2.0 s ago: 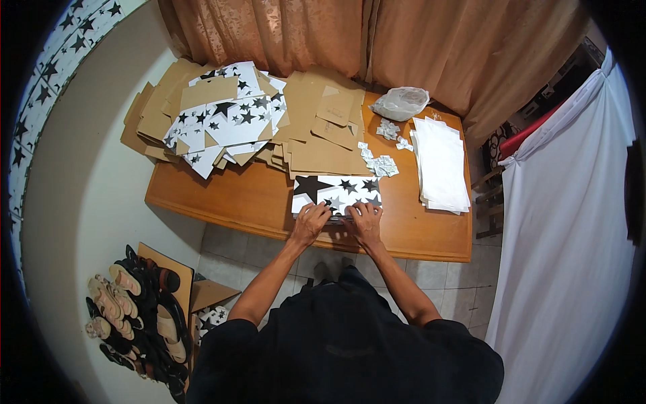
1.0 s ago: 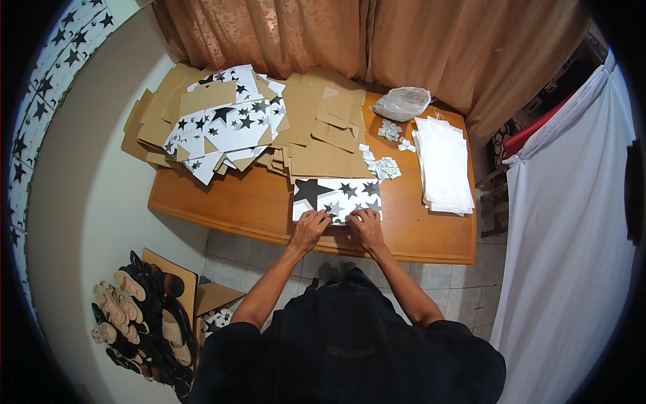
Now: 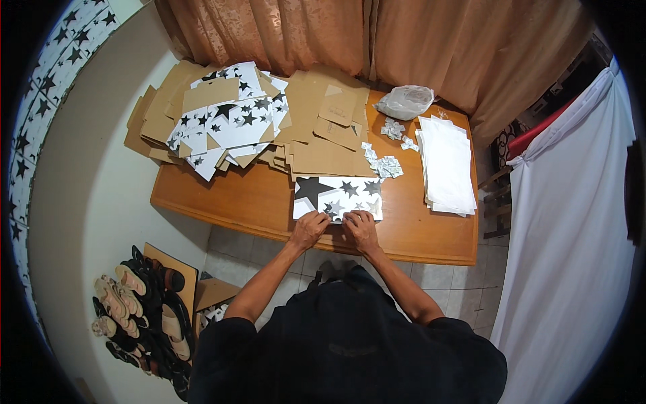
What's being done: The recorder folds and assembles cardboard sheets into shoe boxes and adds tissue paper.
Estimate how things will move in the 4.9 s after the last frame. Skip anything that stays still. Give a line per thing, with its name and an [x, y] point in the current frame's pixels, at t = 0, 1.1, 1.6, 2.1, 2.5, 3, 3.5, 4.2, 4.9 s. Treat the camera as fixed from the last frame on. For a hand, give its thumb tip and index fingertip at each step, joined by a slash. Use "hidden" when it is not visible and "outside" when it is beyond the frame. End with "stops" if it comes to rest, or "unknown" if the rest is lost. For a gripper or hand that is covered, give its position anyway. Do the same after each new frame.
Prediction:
left hand: [325, 225]/[327, 221] [321, 224]/[327, 217] [326, 228]/[328, 222] [330, 224]/[331, 220] [331, 224]/[329, 221] [331, 224]/[330, 221] [329, 224]/[329, 223] [356, 244]/[355, 238] [380, 236]/[356, 228]
right hand: [346, 234]/[344, 220] [343, 228]/[344, 219] [344, 231]/[344, 220] [347, 231]/[342, 219] [345, 229]/[339, 221] [345, 229]/[341, 220] [344, 221]/[343, 218] [377, 197]/[378, 185] [370, 196]/[367, 183]

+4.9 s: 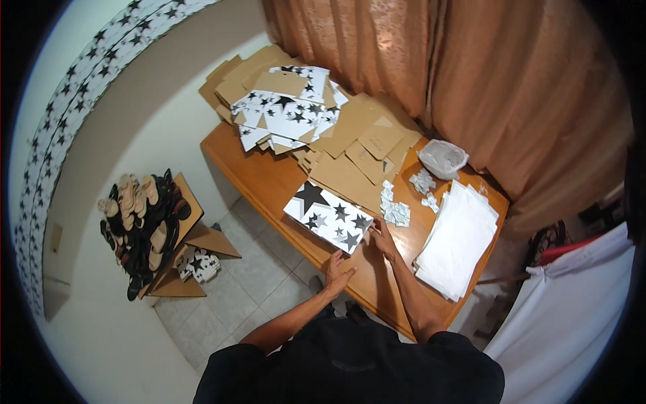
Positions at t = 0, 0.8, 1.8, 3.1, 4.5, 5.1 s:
white shoe box with black stars: [328, 217] [259, 238] hidden hidden hidden hidden
left hand: [356, 269]/[341, 251] [274, 271]/[242, 261] unknown
right hand: [368, 230]/[373, 218] [294, 243]/[291, 218] [76, 345]/[57, 326] unknown

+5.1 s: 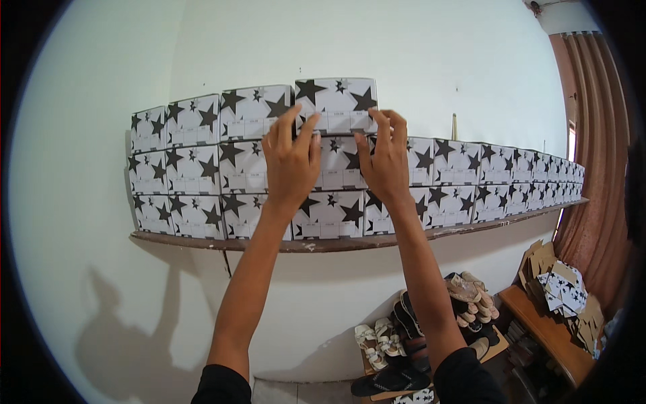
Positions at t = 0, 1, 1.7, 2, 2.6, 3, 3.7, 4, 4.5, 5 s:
foldable star-patterned cardboard shoe box: [563, 289] [563, 289] [563, 289] [563, 289] [563, 289] [563, 289] [563, 289] [562, 291] [570, 279] [578, 270]
left hand: [315, 139]/[316, 117] [339, 314]/[333, 270] [472, 371]/[471, 365] [521, 364]/[519, 360] [551, 325]/[550, 323] [556, 310]/[554, 309] [560, 306]/[557, 305] [562, 308]/[559, 305] [565, 301]/[569, 294] [581, 260]/[583, 257]
right hand: [360, 136]/[373, 112] [386, 275]/[412, 236] [512, 396]/[528, 385] [547, 387]/[559, 377] [563, 342]/[571, 336] [568, 323]/[574, 320] [569, 316]/[573, 314] [569, 321]/[575, 321] [584, 299]/[583, 301] [579, 289]/[579, 294]

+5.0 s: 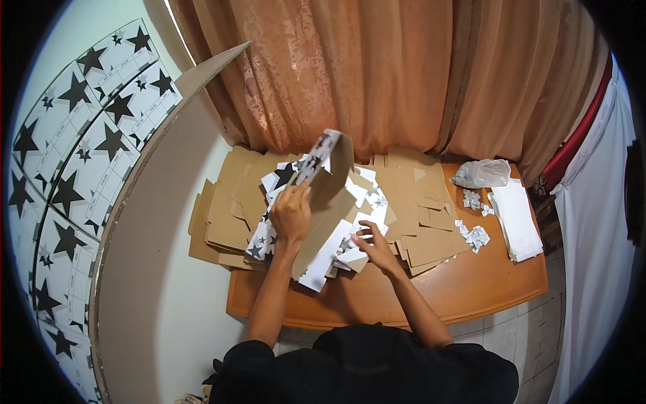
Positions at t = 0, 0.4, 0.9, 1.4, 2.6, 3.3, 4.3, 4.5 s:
foldable star-patterned cardboard shoe box: [318, 202] [335, 207] [450, 243] [510, 287] [501, 271] stops
left hand: [307, 192]/[307, 183] [323, 187]/[319, 181] [437, 230]/[432, 225] [488, 274]/[485, 267] [490, 284]/[484, 262] [486, 289]/[485, 265] [494, 311]/[485, 304] [493, 315]/[484, 310]
right hand: [352, 238]/[360, 225] [340, 265]/[375, 233] [442, 290]/[448, 280] [518, 299]/[517, 296] [510, 271]/[510, 268] [498, 280]/[503, 256] [492, 279]/[498, 254] [491, 278]/[497, 254]

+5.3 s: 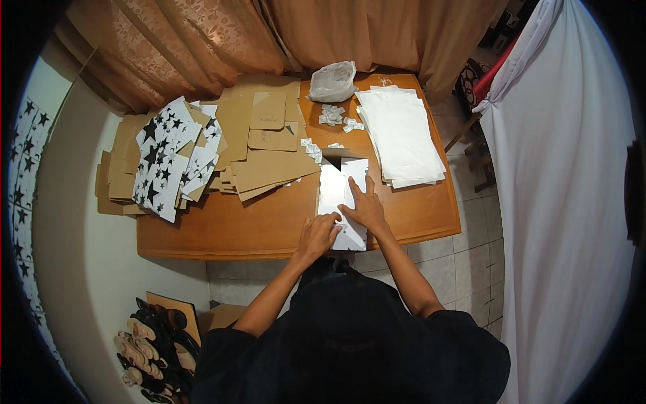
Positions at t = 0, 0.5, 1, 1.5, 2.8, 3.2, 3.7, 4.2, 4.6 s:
foldable star-patterned cardboard shoe box: [342, 203] [343, 203] [342, 202] [343, 201] [341, 206] [343, 205] [338, 205] [329, 202] [321, 141]
left hand: [340, 228]/[338, 222] [336, 225]/[333, 221] [339, 223]/[335, 219] [334, 176]/[338, 164] [335, 189]/[340, 181] [338, 193]/[341, 180] [367, 183]/[340, 155] [342, 173]/[314, 146] [303, 161]/[264, 132]
right hand: [341, 211]/[352, 180] [344, 208]/[353, 178] [341, 210]/[350, 179] [338, 213]/[350, 182] [341, 204]/[347, 182] [341, 205]/[347, 181] [350, 214]/[360, 202] [362, 197]/[359, 203] [373, 174]/[361, 180]

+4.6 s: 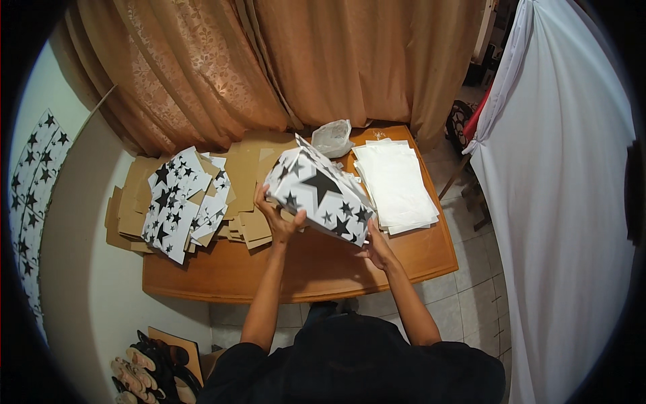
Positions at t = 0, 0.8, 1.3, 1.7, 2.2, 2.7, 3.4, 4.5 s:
foldable star-patterned cardboard shoe box: [319, 194] [330, 242] [330, 247] [338, 252] [352, 253] [347, 251] [326, 244] [324, 243]
left hand: [303, 211]/[269, 186] [307, 274]/[289, 251] [298, 246]/[284, 230] [310, 258]/[307, 257] [333, 255]/[331, 259] [309, 235]/[306, 228] [288, 256]/[283, 250] [292, 274]/[285, 262]
right hand: [368, 222]/[357, 228] [373, 243]/[374, 243] [365, 249]/[376, 241] [322, 291]/[347, 263] [369, 286]/[376, 280] [391, 260]/[389, 258] [361, 234]/[372, 217] [351, 267]/[367, 246]

